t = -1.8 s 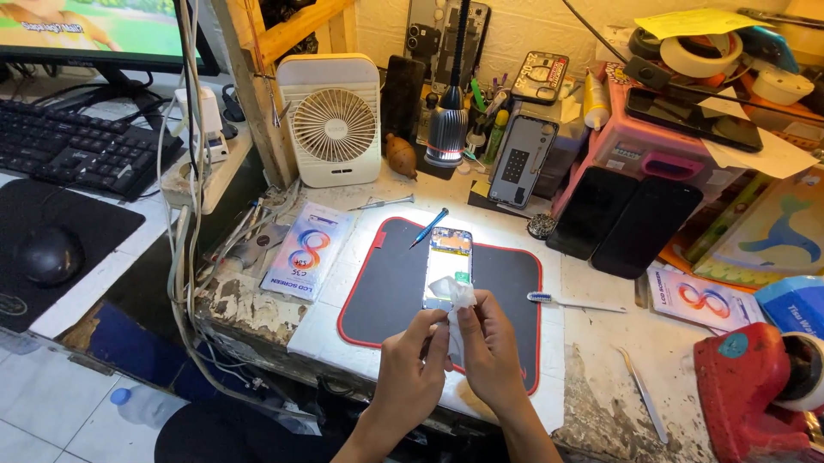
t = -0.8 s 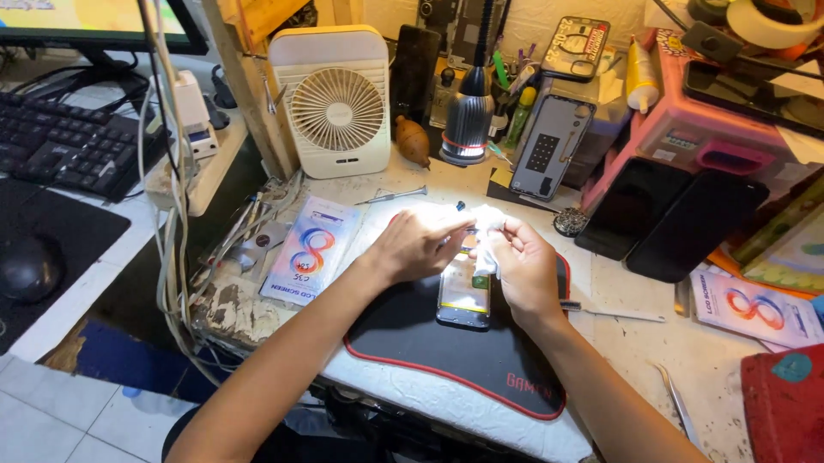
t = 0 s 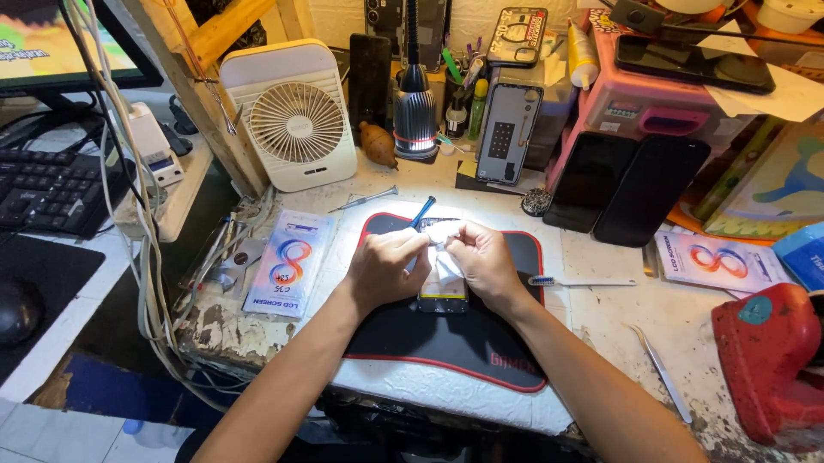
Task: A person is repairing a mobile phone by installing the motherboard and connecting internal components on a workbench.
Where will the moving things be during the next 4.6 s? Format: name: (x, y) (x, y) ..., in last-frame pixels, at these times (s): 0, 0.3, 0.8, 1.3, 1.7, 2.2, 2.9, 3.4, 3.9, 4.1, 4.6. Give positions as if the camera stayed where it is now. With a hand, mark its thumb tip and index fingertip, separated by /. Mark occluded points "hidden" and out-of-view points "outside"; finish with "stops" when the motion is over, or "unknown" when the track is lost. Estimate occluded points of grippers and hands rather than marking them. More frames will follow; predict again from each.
white tissue: (444, 244) (478, 215) (457, 233) (460, 232) (463, 226) (471, 208) (441, 188) (348, 175) (345, 183) (346, 182) outside
left hand: (421, 248)/(425, 253) (412, 232)/(418, 234) (413, 227)/(412, 228) (337, 196)/(341, 192) (246, 242)/(252, 239) (292, 205)/(294, 201) (430, 192)/(438, 195) (340, 162)/(351, 158) (330, 162)/(340, 184) (323, 173)/(354, 190) outside
right hand: (448, 245)/(443, 244) (484, 222)/(481, 213) (472, 243)/(458, 227) (474, 245)/(466, 226) (480, 239)/(471, 222) (481, 225)/(483, 202) (486, 222)/(474, 217) (481, 235)/(467, 235) (487, 233)/(475, 232) (490, 232)/(477, 232) (482, 237)/(469, 236)

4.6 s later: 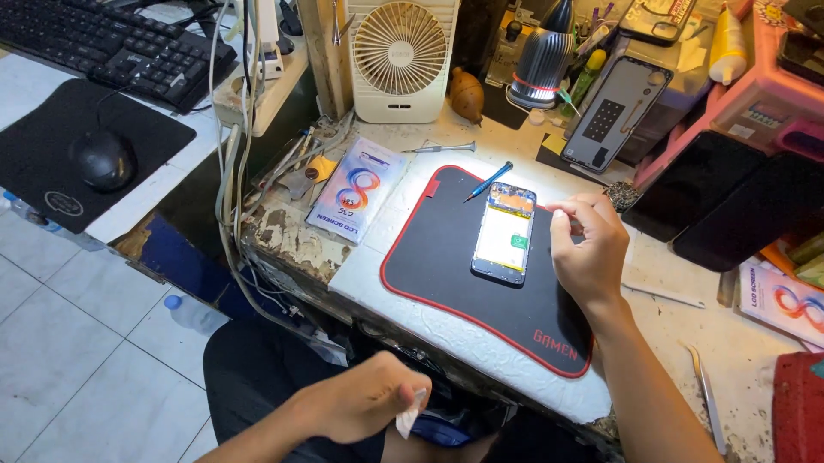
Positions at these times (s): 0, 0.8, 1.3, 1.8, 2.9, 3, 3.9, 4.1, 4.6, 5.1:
opened smartphone with exposed battery: (505, 234) (505, 234) (505, 234) (506, 228) (528, 236) stops
blue precision screwdriver: (489, 181) (489, 181) (489, 181) (487, 177) (556, 197) (558, 198) (566, 191) (564, 190) (559, 192) (543, 192)
left hand: (406, 383)/(393, 416) (373, 364)/(379, 369) (426, 426)/(432, 417) (467, 195)/(461, 183) (519, 184)/(521, 178) (518, 180)/(519, 180) (509, 164)/(512, 162) (511, 165)/(515, 164) (516, 170)/(519, 171) (533, 162)/(536, 162)
right hand: (562, 211)/(547, 207) (614, 208)/(600, 202) (567, 232)/(556, 243) (473, 241)/(525, 211) (571, 202)/(568, 193) (570, 202)/(568, 194) (579, 199)/(581, 187) (576, 199)/(577, 189) (573, 200)/(572, 189) (565, 204)/(547, 205)

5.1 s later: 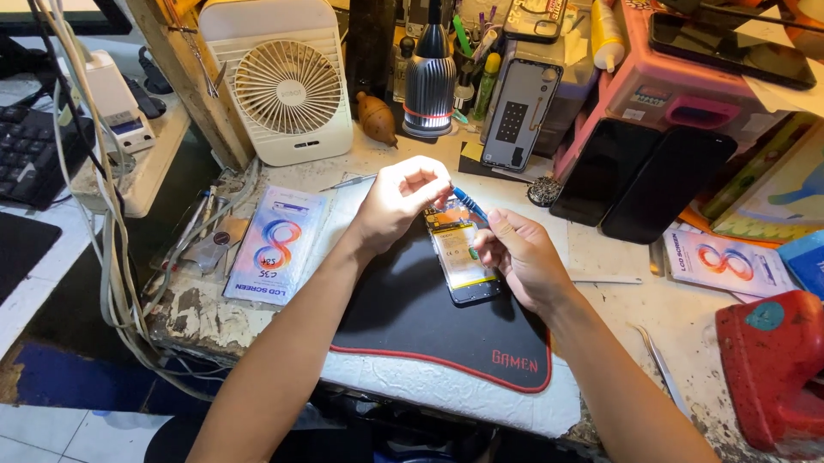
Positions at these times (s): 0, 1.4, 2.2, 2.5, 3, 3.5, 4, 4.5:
opened smartphone with exposed battery: (462, 253) (462, 253) (462, 253) (462, 253) (462, 253) (454, 246) (459, 246) (463, 230)
blue precision screwdriver: (470, 206) (471, 206) (472, 218) (469, 204) (436, 171) (431, 181) (442, 186) hidden
left hand: (450, 182)/(454, 181) (454, 195)/(464, 188) (461, 220)/(475, 210) (455, 191)/(467, 182) (417, 170)/(418, 166) (404, 187)/(411, 180) (426, 195)/(430, 186) (423, 166)/(428, 161)
right hand: (493, 214)/(477, 218) (492, 211)/(474, 233) (480, 219)/(477, 220) (482, 220)/(479, 227) (508, 222)/(518, 198) (436, 276)/(467, 218) (437, 283)/(487, 214) (444, 263)/(493, 205)

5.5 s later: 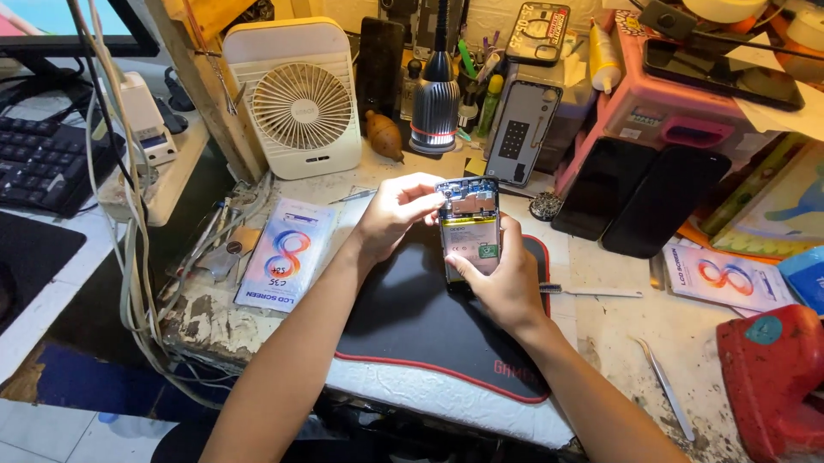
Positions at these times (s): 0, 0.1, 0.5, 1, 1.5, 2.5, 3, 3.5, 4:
opened smartphone with exposed battery: (470, 233) (469, 232) (467, 230) (467, 230) (464, 252) (430, 249) (449, 251) (454, 251) (456, 245)
left hand: (445, 197)/(452, 189) (446, 194)/(451, 190) (444, 193)/(449, 188) (444, 197)/(450, 185) (473, 248)/(473, 217) (437, 241)/(457, 217) (460, 236)/(463, 207) stops
right hand: (453, 260)/(490, 220) (453, 259)/(491, 216) (452, 258)/(487, 211) (453, 259)/(488, 212) (510, 230)/(511, 210) (533, 272)/(524, 267) (493, 242)/(484, 237) (284, 297)/(284, 288) (267, 268)/(244, 271)

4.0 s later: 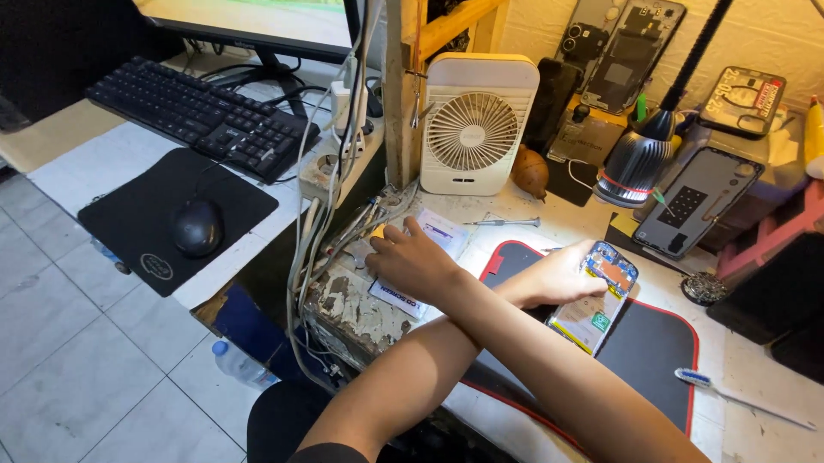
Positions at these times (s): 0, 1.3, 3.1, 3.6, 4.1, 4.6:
opened smartphone with exposed battery: (594, 300) (571, 294) (578, 304) (574, 291) stops
thin metal pry tool: hidden hidden hidden (630, 303) (608, 305) (622, 297)
left hand: (607, 289)/(608, 256) (581, 278)/(585, 257) (594, 292)/(592, 266) (582, 273)/(588, 259) (587, 272)/(609, 228) (608, 260)/(617, 226)
right hand: (398, 269)/(377, 265) (352, 265)/(354, 265) outside (627, 296)/(618, 281) (600, 316)/(601, 294) (626, 308)/(623, 285)

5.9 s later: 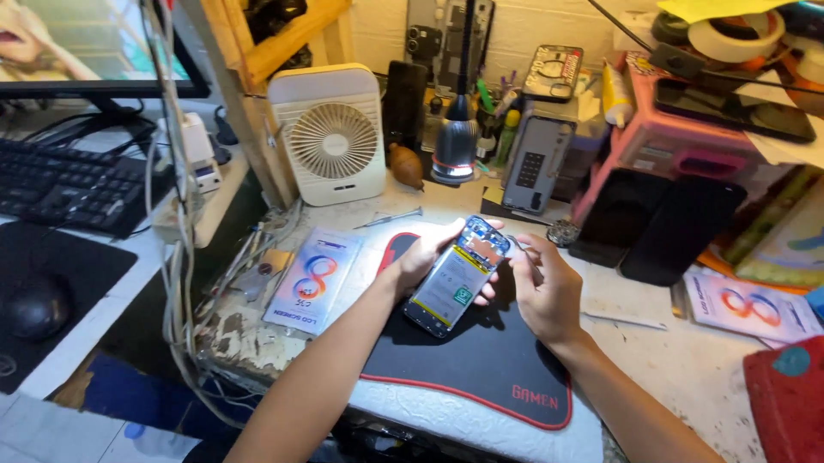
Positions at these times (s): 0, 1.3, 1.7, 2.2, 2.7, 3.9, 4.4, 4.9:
left hand: (464, 217)/(506, 232) (465, 221)/(502, 216) (470, 223)/(501, 216) (474, 229)/(504, 220) (463, 214)/(502, 216) stops

